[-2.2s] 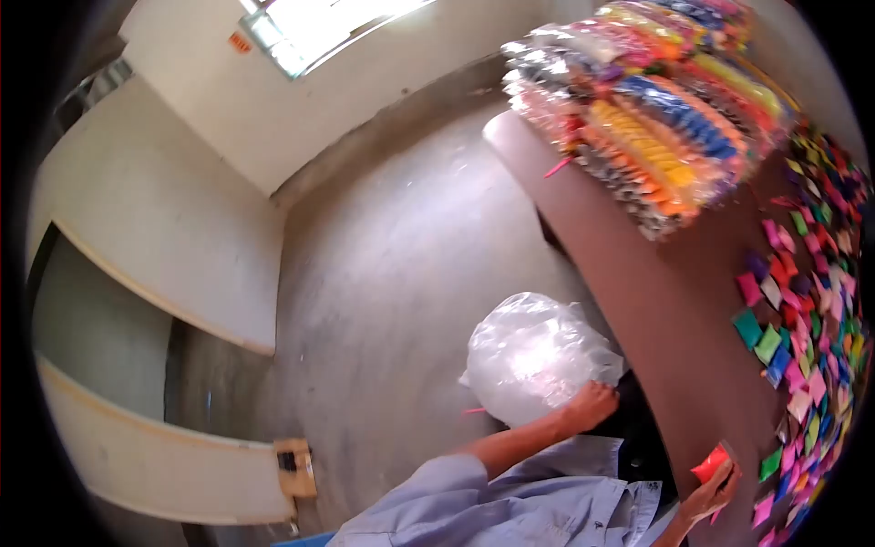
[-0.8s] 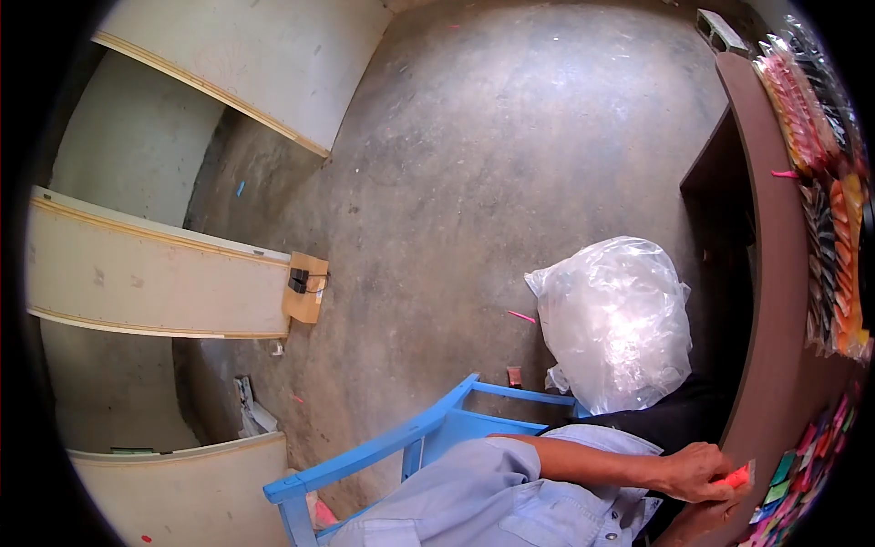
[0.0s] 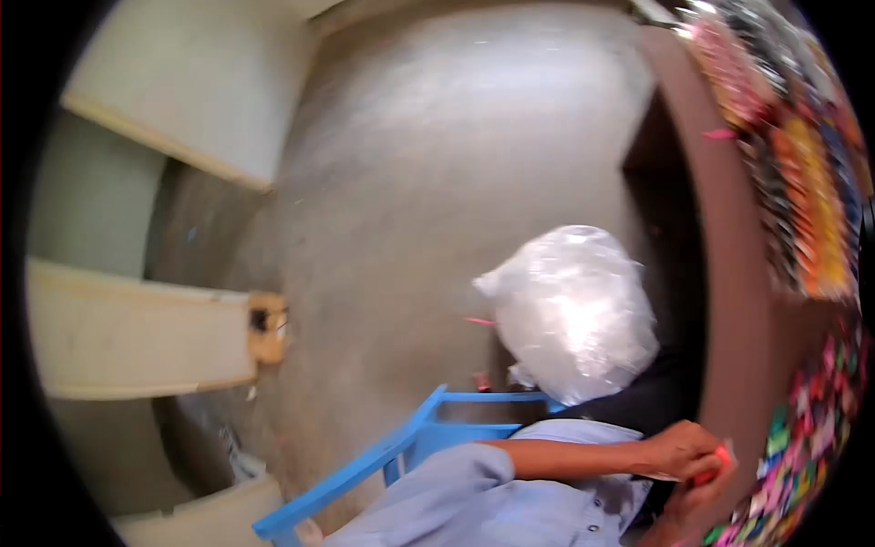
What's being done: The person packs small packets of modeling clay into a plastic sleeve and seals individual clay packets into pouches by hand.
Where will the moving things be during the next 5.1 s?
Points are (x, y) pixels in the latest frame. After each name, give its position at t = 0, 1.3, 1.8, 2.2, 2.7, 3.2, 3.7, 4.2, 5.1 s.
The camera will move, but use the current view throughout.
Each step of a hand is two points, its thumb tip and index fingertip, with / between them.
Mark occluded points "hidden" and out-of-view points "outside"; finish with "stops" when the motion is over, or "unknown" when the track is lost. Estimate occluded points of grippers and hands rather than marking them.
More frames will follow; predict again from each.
red clay packet: (715, 464) (716, 512) stops
left hand: (717, 464)/(702, 460) (722, 505)/(716, 498) (716, 507)/(709, 501) (726, 504)/(717, 501) (726, 500)/(718, 498) (725, 506)/(714, 504) (718, 520)/(711, 510) (717, 518)/(710, 512) (725, 509)/(718, 504)
right hand: (722, 460)/(722, 447) (721, 521)/(723, 513) (717, 521)/(715, 519) (721, 518)/(720, 515) (717, 514)/(717, 511) (722, 521)/(715, 519) (723, 521)/(719, 516) (722, 525)/(719, 516) (720, 518)/(717, 515)

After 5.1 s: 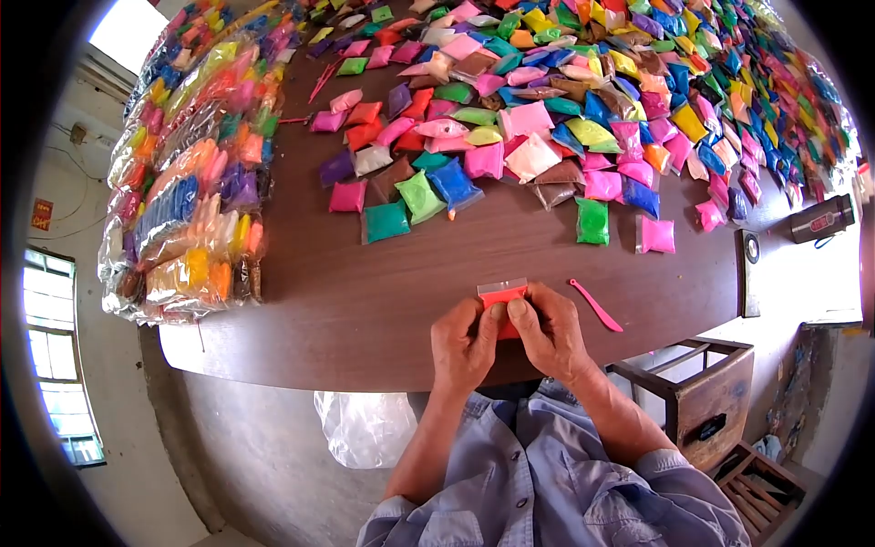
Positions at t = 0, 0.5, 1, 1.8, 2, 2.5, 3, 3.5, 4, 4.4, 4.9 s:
red clay packet: (505, 306) (503, 312) (507, 309) (657, 298) (647, 308) (560, 330) (558, 328) (557, 326) (564, 326) (563, 327) (556, 328)
pink plastic clay knife: (596, 306) (596, 306) (596, 306) (606, 316) (592, 316) (520, 336) hidden hidden hidden (563, 294) (529, 306)
left hand: (495, 304)/(491, 315) (488, 299)/(481, 317) (505, 306)/(497, 317) (596, 314)/(601, 298) (582, 321)/(582, 315) (509, 345)/(505, 344) (533, 330)/(534, 324) (543, 331)/(544, 329) (559, 311)/(553, 314) (559, 294)/(550, 299) (523, 307)/(518, 312)
right hand: (514, 303)/(512, 305) (508, 306)/(508, 303) (522, 293)/(515, 299) (678, 288)/(664, 287) (665, 293)/(658, 287) (568, 324)/(581, 298) (553, 357)/(561, 341) (555, 358)/(562, 345) (561, 354)/(567, 347) stops

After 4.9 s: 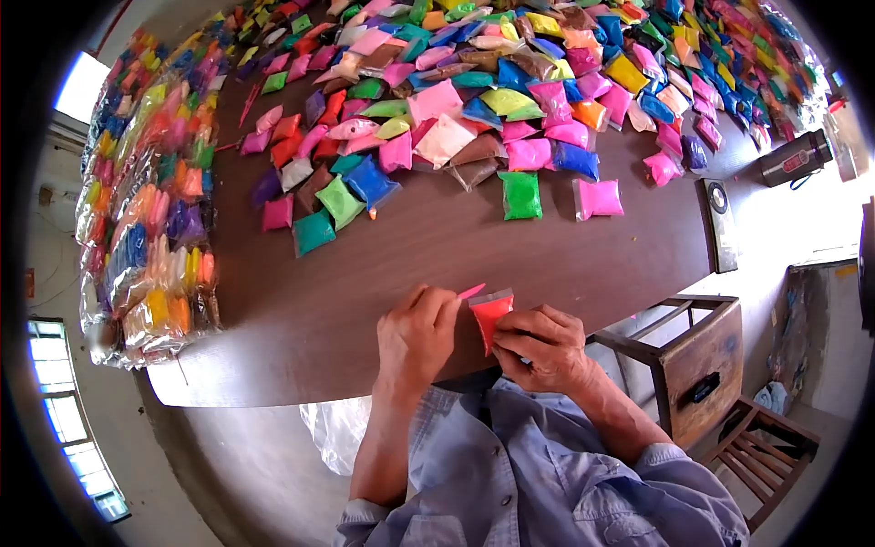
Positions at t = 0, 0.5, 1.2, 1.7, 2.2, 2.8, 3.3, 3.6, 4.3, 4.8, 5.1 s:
pink plastic clay knife: (463, 295) (450, 302) (429, 305) (448, 306) (468, 308) (478, 326) (473, 315) (467, 311) (295, 291) (256, 262) (252, 262)
left hand: (454, 298)/(449, 303) (445, 309)/(440, 313) (420, 316)/(418, 316) (483, 335)/(481, 331) (463, 320)/(458, 320) (475, 333)/(472, 334) (472, 323)/(468, 325) (463, 320)/(461, 322) (296, 303)/(295, 306) (255, 271)/(255, 274) (250, 270)/(253, 273)
right hand: (504, 341)/(501, 339) (502, 345)/(499, 340) (512, 317)/(515, 298) (520, 315)/(524, 296) (520, 314)/(521, 305) (520, 315)/(520, 304) (519, 314)/(519, 306) (519, 314)/(519, 306) (479, 345)/(480, 294) (480, 352)/(484, 298) (486, 343)/(480, 296)

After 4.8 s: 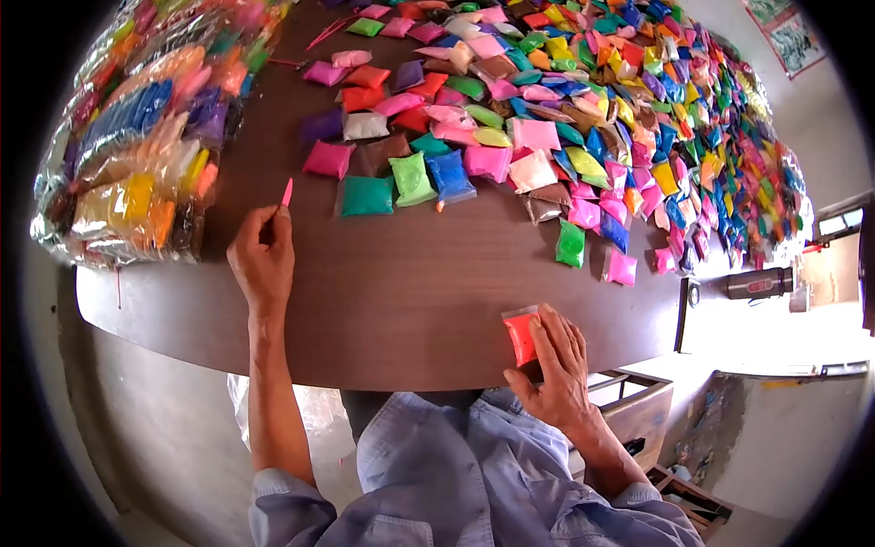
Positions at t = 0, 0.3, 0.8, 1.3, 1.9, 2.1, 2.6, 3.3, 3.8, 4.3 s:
red clay packet: (522, 335) (519, 331) (447, 304) (401, 271) (418, 246) (417, 247) (425, 282) (422, 274) (402, 265) (430, 276)
pink plastic clay knife: (286, 200) (280, 198) (276, 200) (276, 202) (272, 219) stops
left hand: (280, 209)/(277, 212) (275, 205)/(272, 210) (271, 207)/(270, 211) (272, 215)/(270, 208) (323, 228)/(314, 228) (377, 249)/(379, 266) (403, 259)/(404, 274) (408, 268)/(395, 257) (410, 271)/(404, 273) (420, 266)/(419, 262)
right hand: (509, 369)/(533, 322) (512, 363)/(525, 319) (447, 333)/(452, 294) (404, 297)/(398, 263) (423, 279)/(426, 250) (424, 281)/(427, 252) (438, 257)/(432, 250) (438, 259)/(429, 259) (425, 268)/(415, 258) (446, 253)/(434, 254)

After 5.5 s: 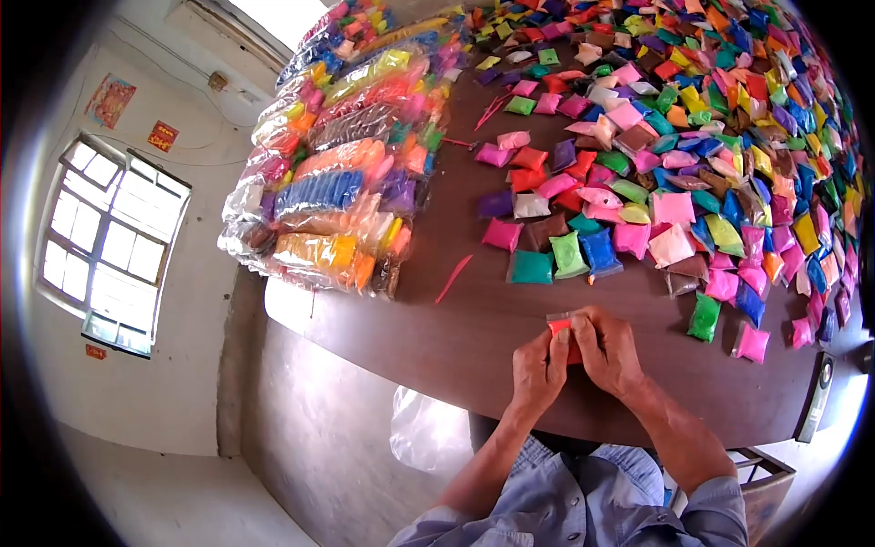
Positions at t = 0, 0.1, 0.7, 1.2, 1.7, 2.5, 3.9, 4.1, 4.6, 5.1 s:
red clay packet: (565, 336) (570, 336) (576, 321) (572, 332) (566, 344) (573, 346) (574, 325) (577, 325) (577, 332) (572, 339)
left hand: (565, 329)/(567, 333) (569, 328)/(571, 336) (576, 332)/(570, 347) (568, 329)/(562, 345) (555, 326)/(548, 343) (562, 326)/(560, 341) (574, 333)/(570, 339) (577, 333)/(572, 341) (566, 327)/(564, 331) (558, 323)/(552, 338)

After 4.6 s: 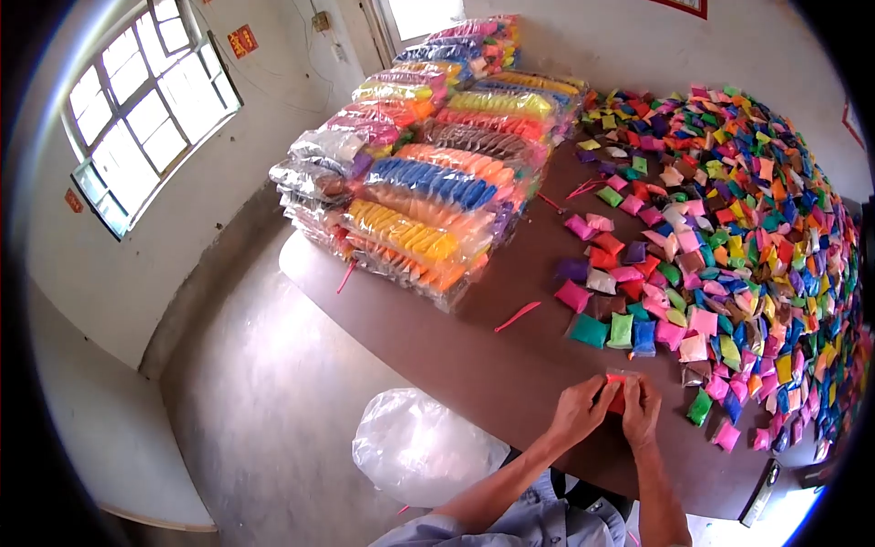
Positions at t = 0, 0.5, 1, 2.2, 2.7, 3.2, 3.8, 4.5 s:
left hand: (615, 384)/(607, 388) (611, 379)/(599, 391) (605, 379)/(597, 385) (610, 380)/(602, 391) (612, 382)/(595, 398) (599, 375)/(594, 385) (610, 378)/(602, 388) (610, 381)/(602, 383)
right hand: (630, 381)/(620, 383) (624, 382)/(617, 382) (617, 385)/(615, 382) (633, 376)/(627, 376) (636, 376)/(630, 368) (624, 386)/(620, 375) stops

